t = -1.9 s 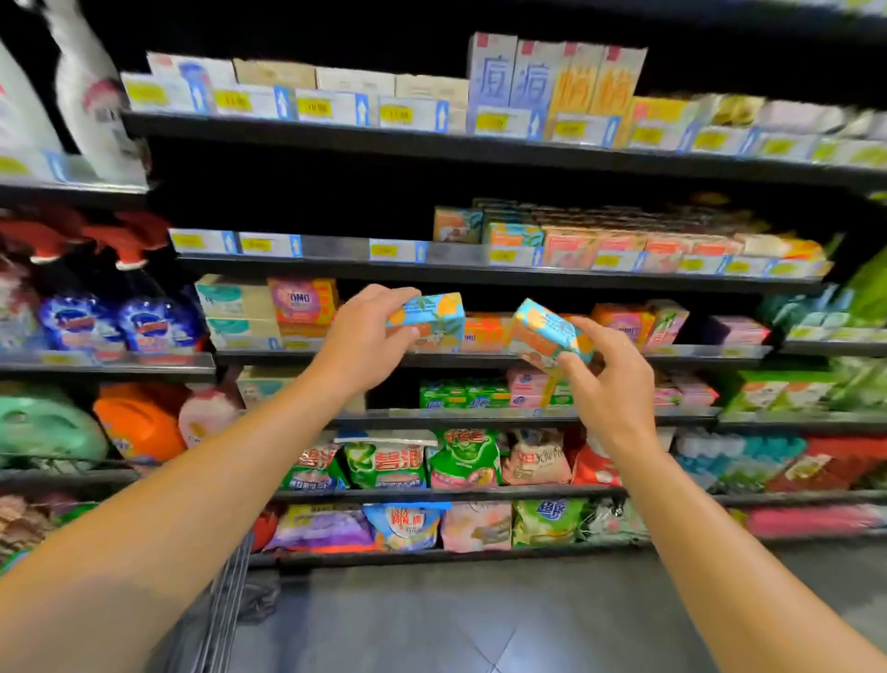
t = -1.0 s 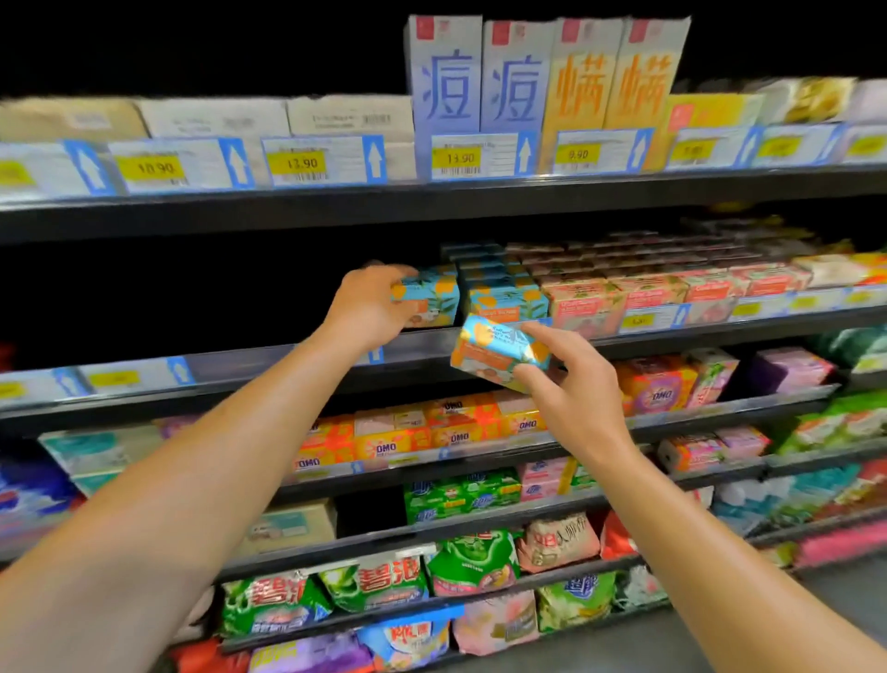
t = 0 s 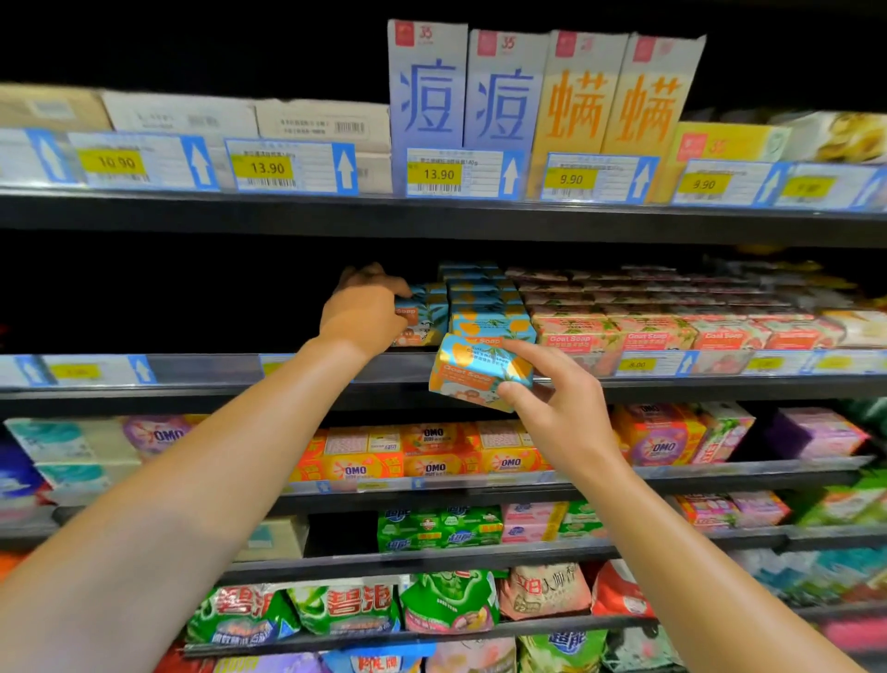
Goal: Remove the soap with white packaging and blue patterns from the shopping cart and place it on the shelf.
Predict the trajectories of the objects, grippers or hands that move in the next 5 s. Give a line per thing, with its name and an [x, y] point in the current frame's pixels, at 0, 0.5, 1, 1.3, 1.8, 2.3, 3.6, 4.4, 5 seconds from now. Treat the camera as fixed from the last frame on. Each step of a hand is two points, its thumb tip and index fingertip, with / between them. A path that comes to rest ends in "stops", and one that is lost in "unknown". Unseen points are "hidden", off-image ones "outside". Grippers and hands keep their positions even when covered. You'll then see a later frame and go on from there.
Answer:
blue and orange soap box: [480, 373] [437, 351] [401, 331] [413, 335] [428, 327] [411, 325] [376, 346] hidden hidden
left hand: [412, 309]/[407, 283] [429, 347]/[429, 307] [385, 320]/[385, 289] [402, 318]/[400, 297] [433, 335]/[430, 276] [413, 321]/[416, 275] [354, 452]/[345, 374] outside outside
right hand: [504, 381]/[503, 337] [460, 347]/[461, 303] [458, 371]/[479, 319] [461, 370]/[480, 320] [457, 371]/[477, 323] [459, 368]/[479, 322] [384, 509]/[425, 440] outside outside

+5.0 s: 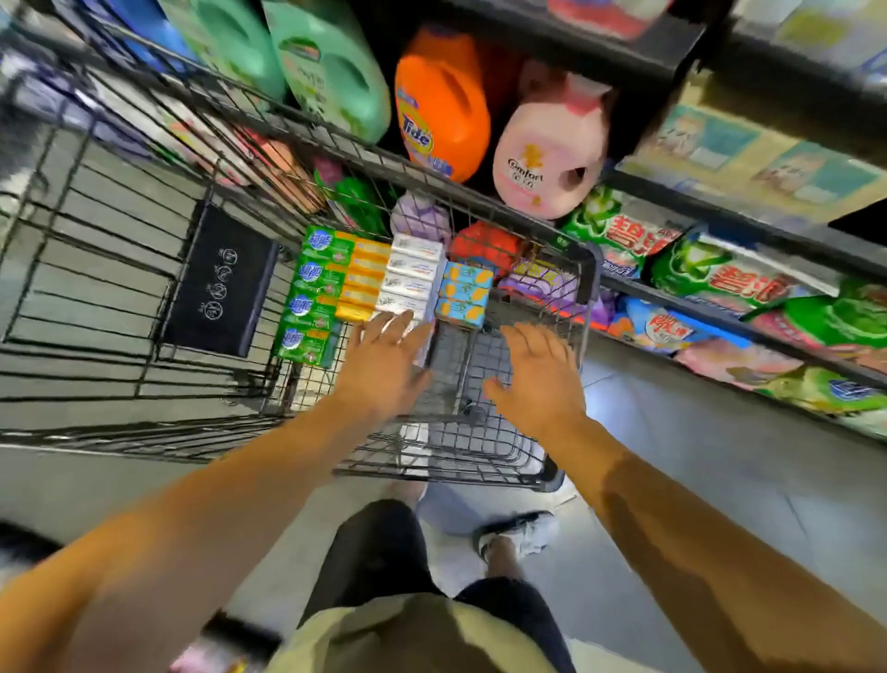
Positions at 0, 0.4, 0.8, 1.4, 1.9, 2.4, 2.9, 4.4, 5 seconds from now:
blue and orange soap box: [460, 312] [460, 312] [458, 314] [453, 313] [408, 285] [418, 300] [624, 362] hidden outside
blue and orange soap box: [464, 293] [464, 293] [464, 293] [464, 293] [464, 301] [480, 328] [777, 381] hidden hidden
left hand: [430, 363]/[425, 316] [416, 342]/[421, 303] [425, 342]/[420, 300] [439, 330]/[440, 292] [402, 291]/[393, 270] [413, 314]/[404, 284] [619, 388]/[601, 335] unknown
right hand: [488, 371]/[509, 318] [461, 351]/[483, 316] [469, 342]/[476, 314] [457, 324]/[456, 302] [465, 323]/[481, 299] [472, 339]/[486, 317] [773, 416]/[811, 383] unknown

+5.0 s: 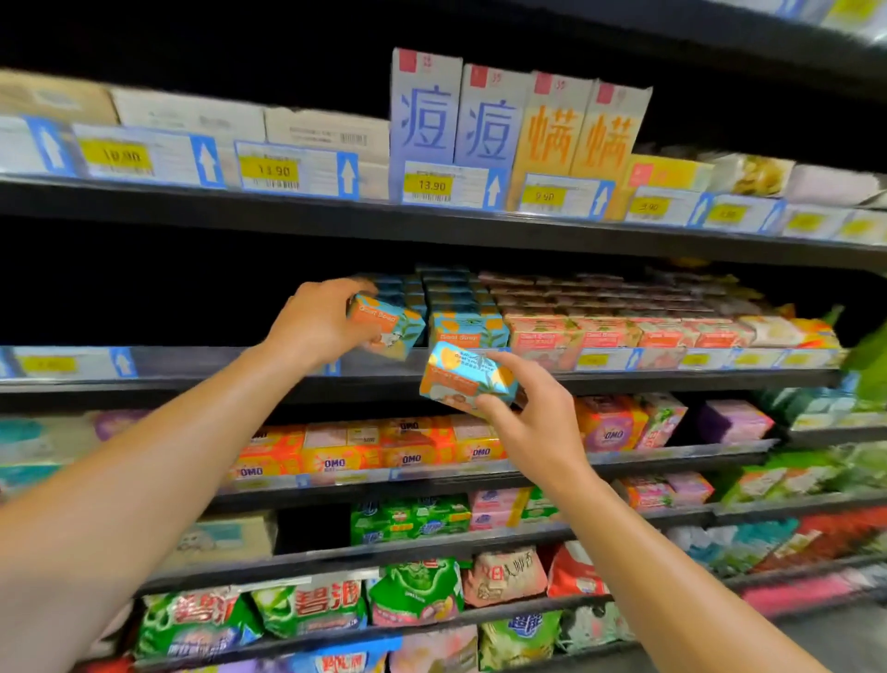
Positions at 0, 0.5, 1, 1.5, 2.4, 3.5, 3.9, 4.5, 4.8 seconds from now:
blue and orange soap box: [387, 325] [394, 333] [397, 334] [408, 328] [407, 326] hidden hidden hidden hidden
blue and orange soap box: [468, 380] [476, 371] [468, 371] [464, 378] [466, 377] [424, 332] [391, 330] stops
left hand: [379, 328]/[372, 285] [389, 330]/[381, 289] [385, 330]/[388, 295] [418, 324]/[412, 288] [413, 314]/[413, 280] [411, 346]/[411, 305] [377, 325]/[374, 286] [381, 330]/[355, 299] [385, 330]/[354, 306]
right hand: [479, 392]/[485, 350] [488, 380]/[495, 339] [481, 382]/[489, 339] [477, 387]/[484, 346] [479, 387]/[487, 347] [435, 348]/[455, 297] [436, 374]/[467, 323] stops

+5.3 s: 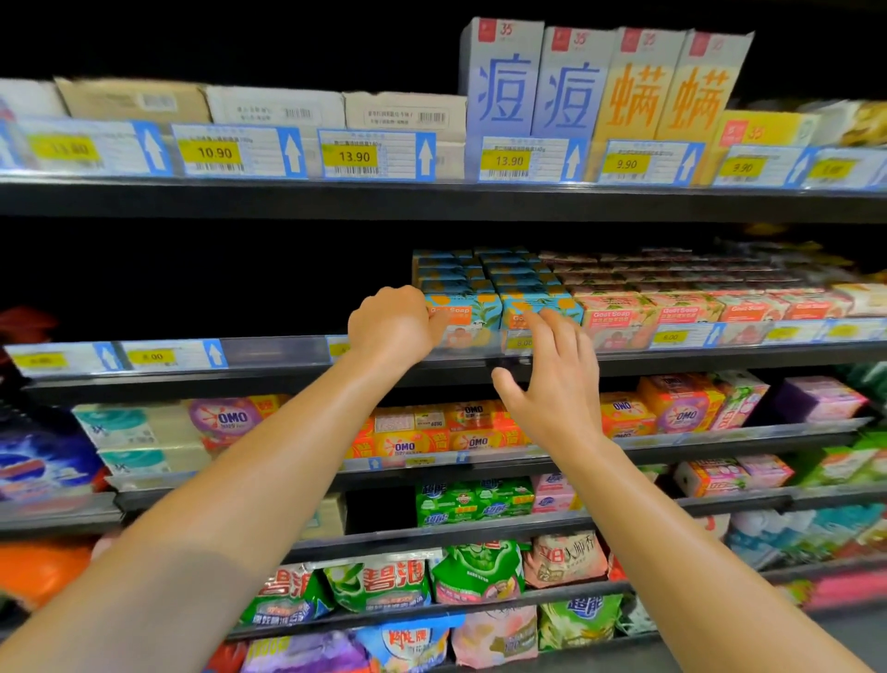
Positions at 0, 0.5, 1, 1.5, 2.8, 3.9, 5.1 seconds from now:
blue and orange soap box: hidden hidden hidden outside outside outside [421, 474]
white soap box with blue patterns: hidden hidden hidden outside outside outside [55, 626]
left hand: [439, 306]/[410, 312] [446, 320]/[419, 294] [324, 590]/[307, 508] outside outside outside [185, 496]/[203, 433]
right hand: [500, 364]/[531, 315] [486, 362]/[524, 305] [362, 609]/[394, 507] outside outside outside [445, 487]/[442, 420]

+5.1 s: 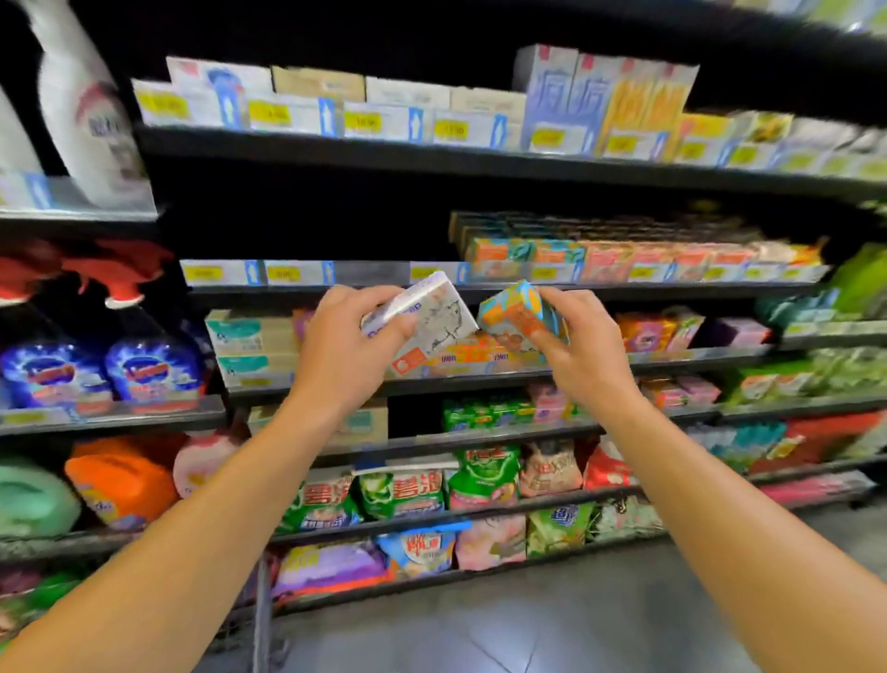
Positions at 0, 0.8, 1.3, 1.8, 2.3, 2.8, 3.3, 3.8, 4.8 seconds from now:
blue and orange soap box: [518, 316] [499, 248] [498, 246] [497, 246] [487, 261] stops
white soap box with blue patterns: [421, 322] [419, 244] [434, 246] [437, 250] [430, 249] [437, 243] [446, 228] [447, 245] [445, 231]
left hand: [410, 311]/[405, 285] [408, 248]/[404, 230] [419, 248]/[415, 231] [421, 253]/[417, 235] [415, 252]/[410, 233] [422, 244]/[418, 226] [433, 225]/[426, 206] [435, 241]/[429, 229] [440, 242]/[434, 213]
right hand: [530, 325]/[527, 289] [516, 242]/[502, 218] [513, 240]/[501, 214] [513, 237]/[500, 211] [503, 262]/[494, 234] [484, 288]/[486, 245] [489, 286]/[498, 246] [491, 274]/[500, 244] [474, 274]/[487, 240]

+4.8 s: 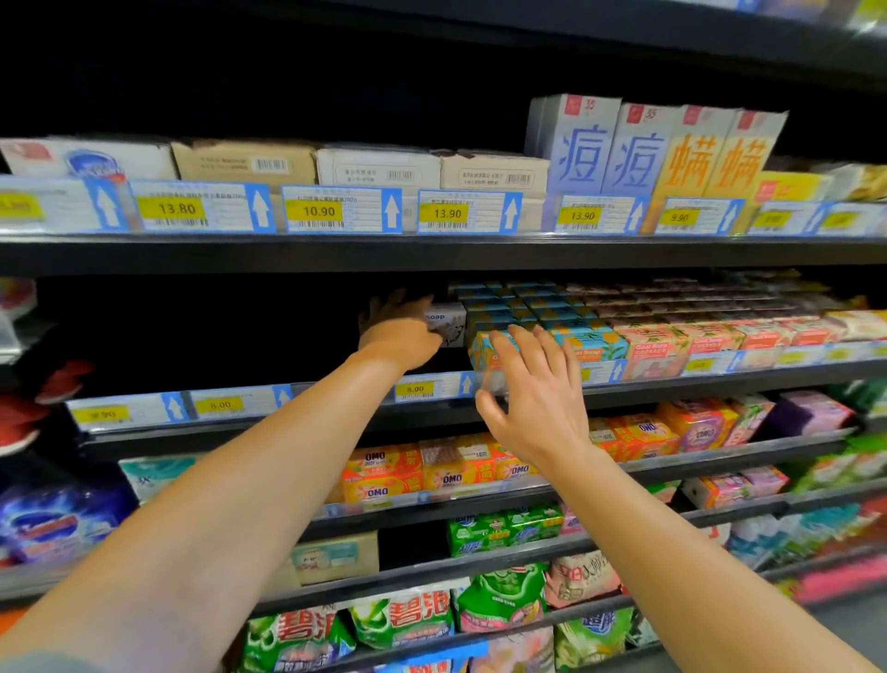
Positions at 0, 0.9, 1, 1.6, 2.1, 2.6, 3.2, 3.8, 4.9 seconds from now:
white soap box with blue patterns: [442, 325] [426, 345] stops
white soap box with blue patterns: hidden hidden hidden outside outside outside outside outside [401, 585]
left hand: [437, 332]/[429, 293] outside outside outside outside outside outside outside outside/[366, 647]
right hand: [483, 388]/[499, 337] outside outside outside outside outside outside outside outside/[642, 617]

